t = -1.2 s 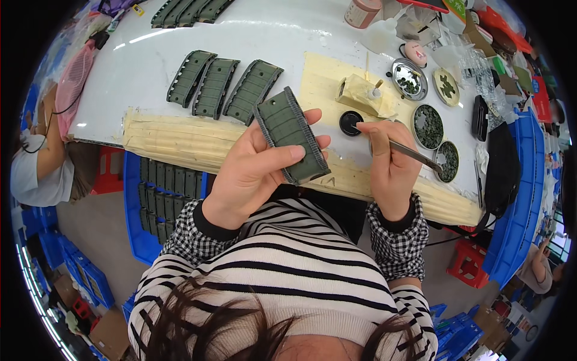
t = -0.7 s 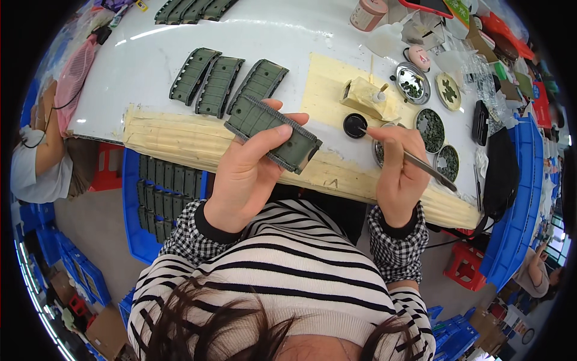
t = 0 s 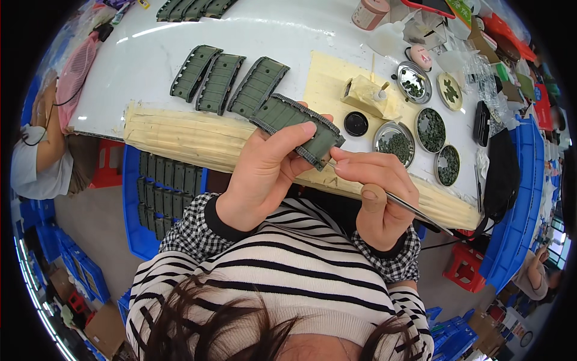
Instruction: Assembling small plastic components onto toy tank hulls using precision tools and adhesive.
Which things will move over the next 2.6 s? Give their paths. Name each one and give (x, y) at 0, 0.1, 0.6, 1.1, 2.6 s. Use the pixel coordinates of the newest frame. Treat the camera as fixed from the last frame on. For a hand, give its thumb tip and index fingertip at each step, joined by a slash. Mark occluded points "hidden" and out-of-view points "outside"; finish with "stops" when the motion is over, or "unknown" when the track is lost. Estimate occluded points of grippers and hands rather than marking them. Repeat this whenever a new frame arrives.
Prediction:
green toy tank hull: (297, 129) (297, 129) (296, 129) (300, 132) (306, 77)
metal tweezers: (393, 198) (393, 198) (389, 198) (380, 225) (431, 200)
left hand: (307, 125)/(309, 107) (306, 124)/(309, 107) (307, 124)/(309, 108) (312, 128)/(313, 109) (251, 62)/(314, 73)
right hand: (350, 182)/(340, 166) (349, 181)/(340, 166) (343, 183)/(338, 164) (335, 207)/(336, 180) (450, 233)/(422, 165)

